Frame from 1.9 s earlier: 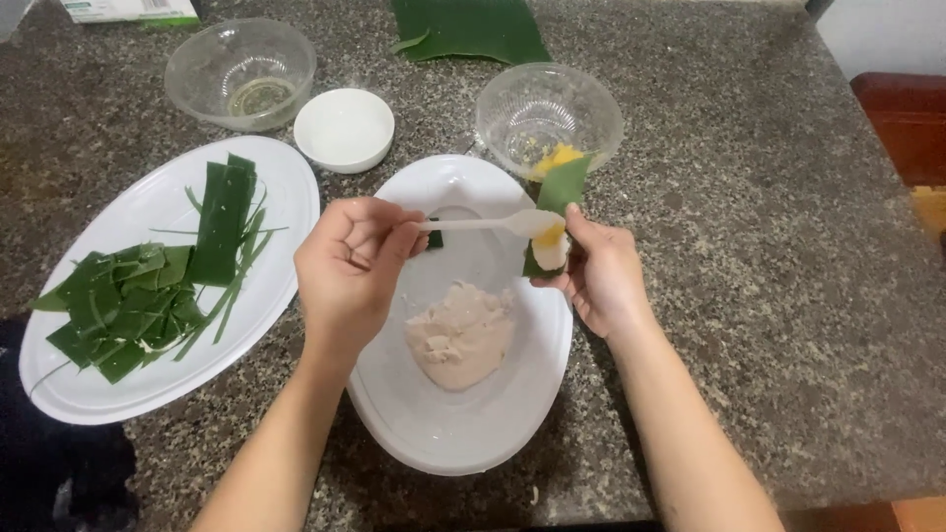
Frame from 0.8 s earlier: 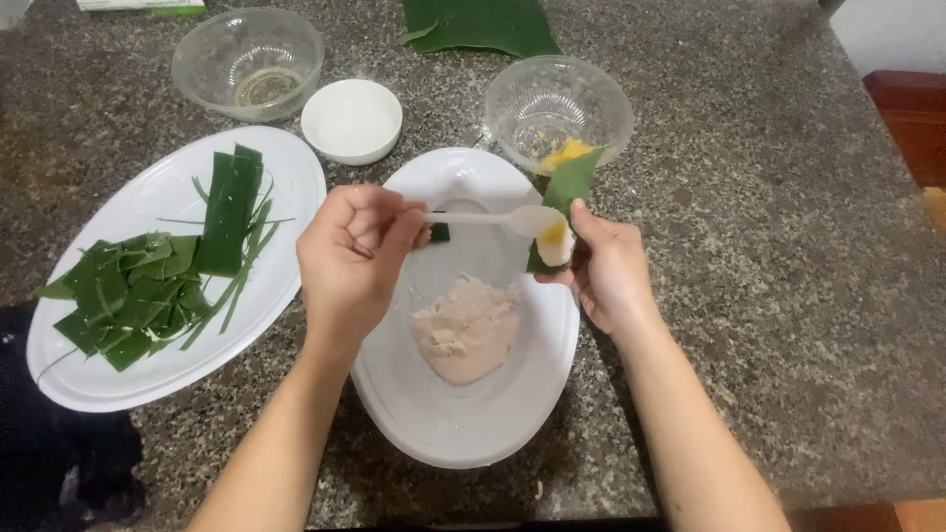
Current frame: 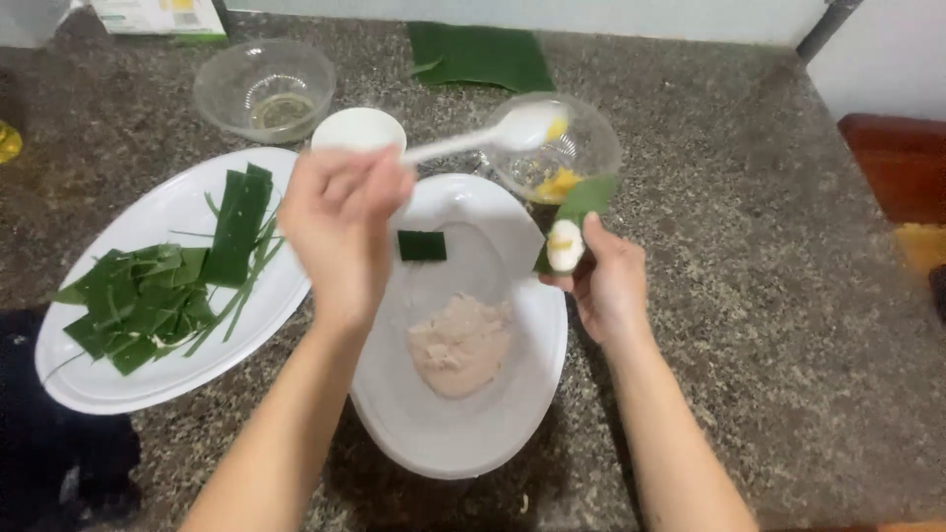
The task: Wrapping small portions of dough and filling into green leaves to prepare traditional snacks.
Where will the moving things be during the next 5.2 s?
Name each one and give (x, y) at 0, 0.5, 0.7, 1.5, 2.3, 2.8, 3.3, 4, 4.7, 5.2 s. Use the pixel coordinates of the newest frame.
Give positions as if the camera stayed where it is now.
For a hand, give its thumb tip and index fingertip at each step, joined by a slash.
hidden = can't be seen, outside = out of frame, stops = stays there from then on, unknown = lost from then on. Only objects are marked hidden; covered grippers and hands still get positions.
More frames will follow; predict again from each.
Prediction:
white plastic spoon: (480, 139) (520, 140) (540, 122) (494, 254) (468, 213) (486, 159) (546, 165) stops
banana leaf wrapper with dough and filling: (573, 226) (602, 217) (608, 204) (559, 211) (554, 220) (529, 239) (529, 234) (500, 257) (532, 249) (529, 249)
left hand: (391, 156)/(369, 158) (506, 134)/(511, 137) (468, 122)/(446, 89) (419, 244)/(406, 209) (389, 212)/(365, 193) (428, 195)/(423, 180) (479, 289)/(481, 289) (482, 299)/(480, 293) (494, 294)/(494, 307) (496, 292)/(497, 302)
right hand: (593, 218)/(562, 230) (622, 215)/(590, 221) (614, 212)/(589, 218) (572, 230)/(543, 231) (561, 244)/(537, 243) (537, 254)/(519, 263) (534, 259)/(514, 245) (516, 276)/(493, 263) (526, 263)/(519, 255) (525, 264)/(519, 260)

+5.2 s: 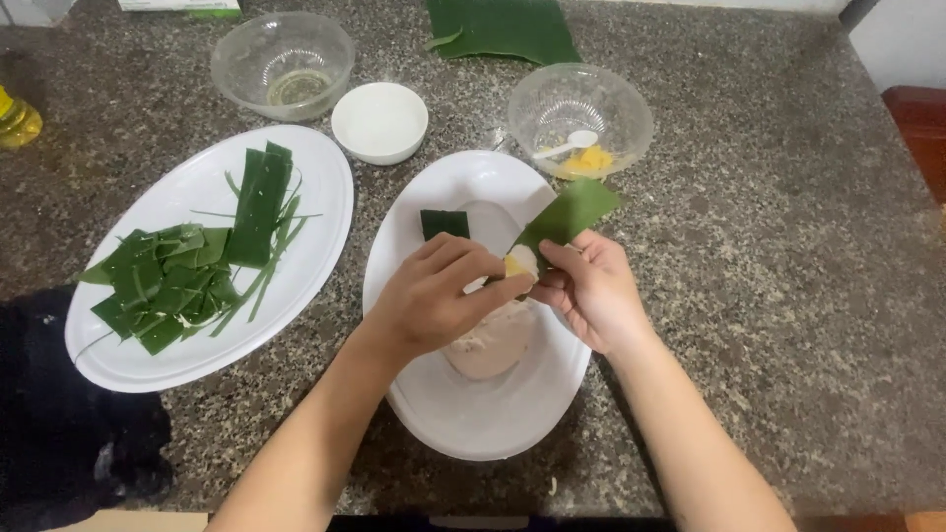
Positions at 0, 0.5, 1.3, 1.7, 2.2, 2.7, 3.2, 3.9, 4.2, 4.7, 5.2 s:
banana leaf wrapper with dough and filling: (551, 233) (547, 241) (590, 220) (573, 232) (564, 239) (599, 219) (573, 231) (551, 243) (562, 234) (552, 237) (522, 222)
left hand: (519, 277)/(520, 288) (525, 285)/(515, 292) (505, 373)/(488, 318) (533, 299)/(530, 286) (519, 279)/(514, 284) (516, 349)/(491, 307) (508, 303)/(493, 284) (518, 288)/(512, 281) (528, 326)/(520, 297) (522, 287)/(516, 280) (518, 279)/(509, 276)
right hand: (544, 250)/(538, 245) (540, 254)/(531, 244) (595, 231)/(589, 227) (576, 244)/(569, 239) (555, 254)/(545, 243) (604, 233)/(597, 227) (575, 248)/(567, 241) (547, 250)/(532, 237) (554, 235)/(534, 223) (545, 253)/(531, 240) (528, 307)/(525, 223)

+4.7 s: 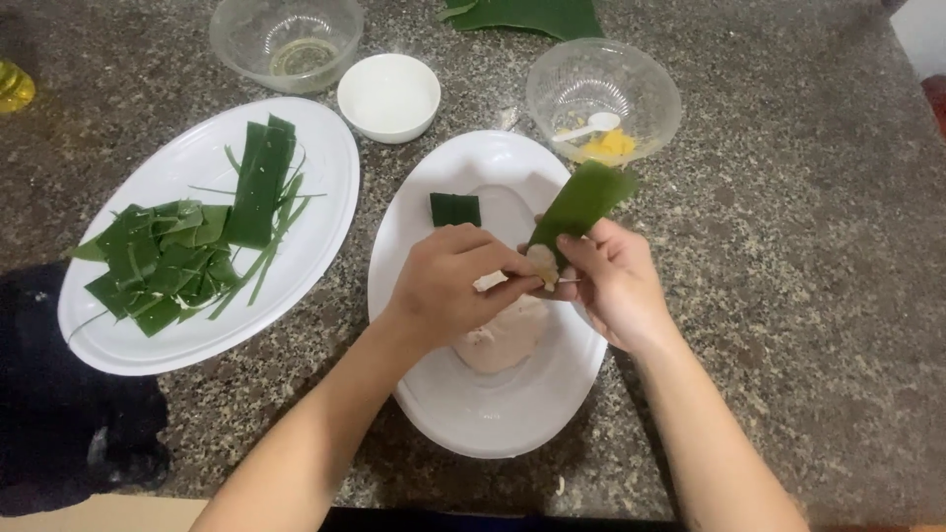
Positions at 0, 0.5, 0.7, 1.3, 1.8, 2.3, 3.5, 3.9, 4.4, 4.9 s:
banana leaf wrapper with dough and filling: (572, 225) (541, 208) (546, 207) (547, 202) (541, 202) (521, 231) (541, 238) (531, 241) (529, 255) (519, 270)
left hand: (539, 278)/(532, 270) (535, 269)/(525, 266) (535, 268)/(524, 268) (536, 267)/(533, 261) (530, 265)/(526, 259) (524, 270)/(520, 259) (524, 259)/(520, 250) (515, 240)/(506, 240) (516, 244)/(521, 240) (509, 273)/(506, 251)
right hand: (563, 242)/(548, 227) (543, 298)/(543, 209) (546, 300)/(547, 208) (576, 261)/(547, 189) (597, 224)/(549, 209) (524, 296)/(513, 255) (542, 245)/(529, 240) (525, 264)/(520, 248) (534, 252)/(523, 265) (523, 273)/(521, 271)

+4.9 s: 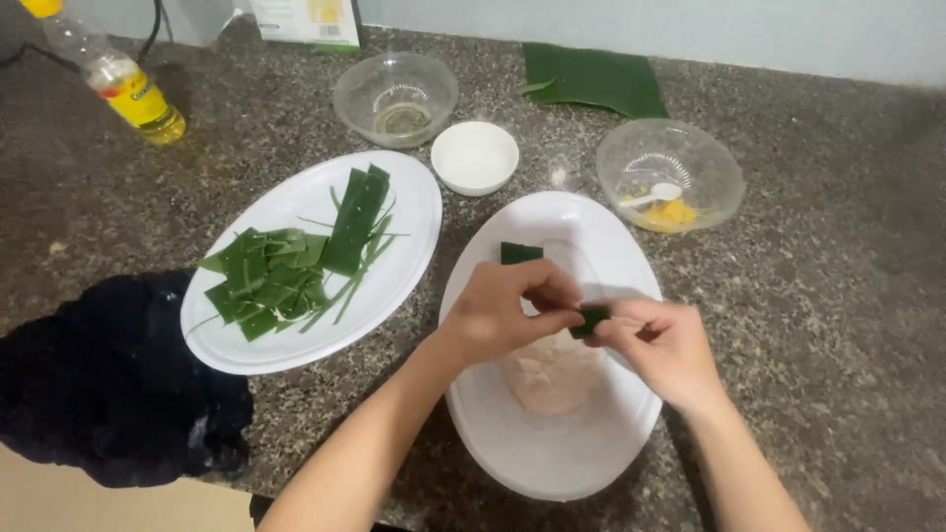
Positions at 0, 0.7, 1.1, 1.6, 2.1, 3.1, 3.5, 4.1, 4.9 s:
banana leaf wrapper with dough and filling: (588, 319) (611, 288) (612, 285) (606, 294) (597, 329) (598, 304) (584, 313) (574, 307) (566, 316)
thin leaf tie strip: hidden hidden (391, 206) (343, 185) (609, 294) (589, 324) (579, 308) stops
left hand: (580, 320)/(578, 300) (383, 232)/(389, 241) (383, 179)/(392, 169) (338, 155)/(339, 163) (573, 314)/(571, 329) (602, 355)/(603, 358) (584, 316)/(562, 309) (578, 304)/(582, 297) (570, 304)/(574, 304)
right hand: (591, 322)/(588, 320) (623, 285)/(629, 269) (626, 290)/(634, 274) (620, 294)/(628, 277) (604, 331)/(587, 278) (608, 296)/(625, 282) (590, 308)/(593, 308) (581, 307)/(584, 301) (574, 323)/(583, 308)

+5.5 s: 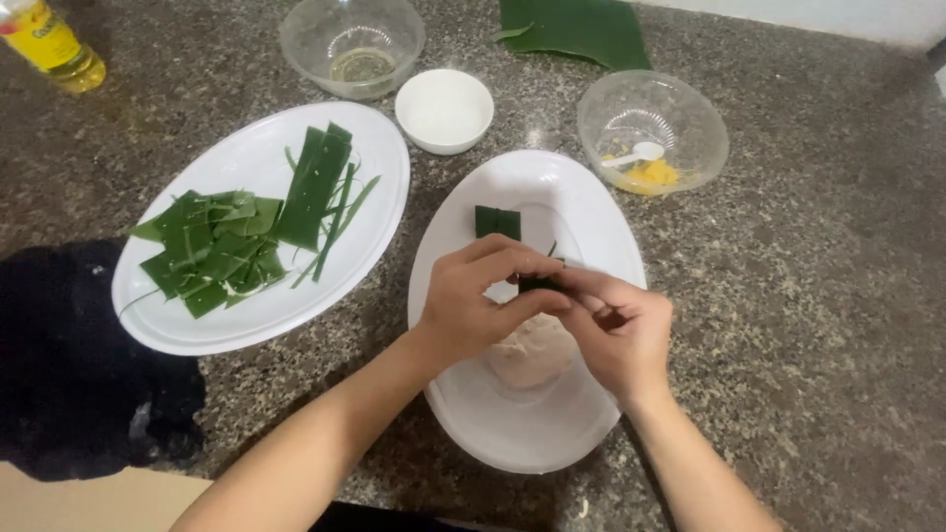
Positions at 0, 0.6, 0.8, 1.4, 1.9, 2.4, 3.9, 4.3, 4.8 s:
thin leaf tie strip: (550, 260) (559, 295) (561, 294) (563, 272) (546, 280) (544, 284) (551, 285) stops
left hand: (567, 294)/(561, 264) (561, 291)/(561, 293) (556, 282)/(558, 287) (562, 302)/(557, 264) (547, 270)/(550, 265) (530, 257)/(527, 253) (546, 275)/(548, 277) (555, 280)/(558, 261) (545, 272)/(537, 284)
right hand: (555, 296)/(560, 270) (572, 274)/(556, 280) (568, 273)/(557, 273) (573, 275)/(570, 267) (550, 284)/(549, 271) (560, 285)/(560, 271) (557, 279)/(554, 270) (550, 285)/(549, 275) (561, 278)/(557, 271)

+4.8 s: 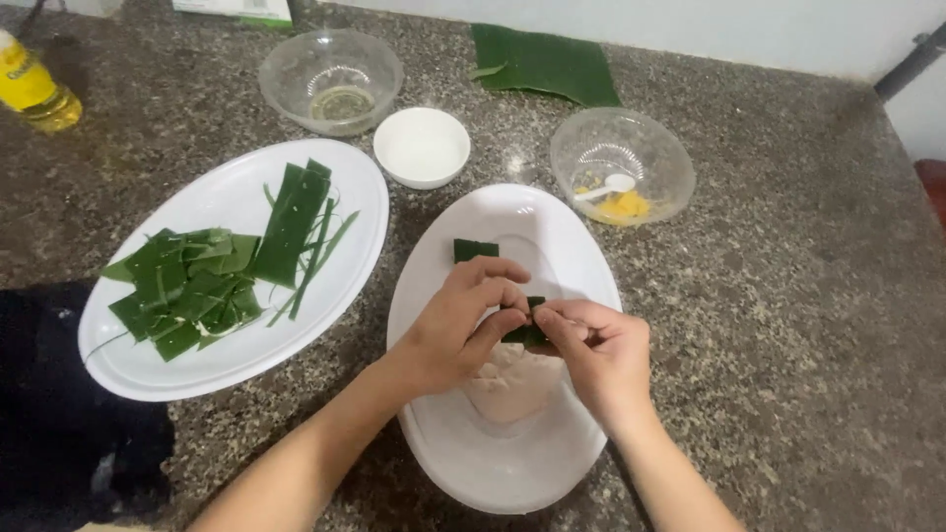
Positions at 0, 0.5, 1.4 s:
left hand: (522, 308)/(515, 319) (534, 315)/(521, 296) (518, 301)/(506, 306)
right hand: (539, 312)/(535, 305) (538, 308)/(535, 299) (560, 304)/(554, 309)

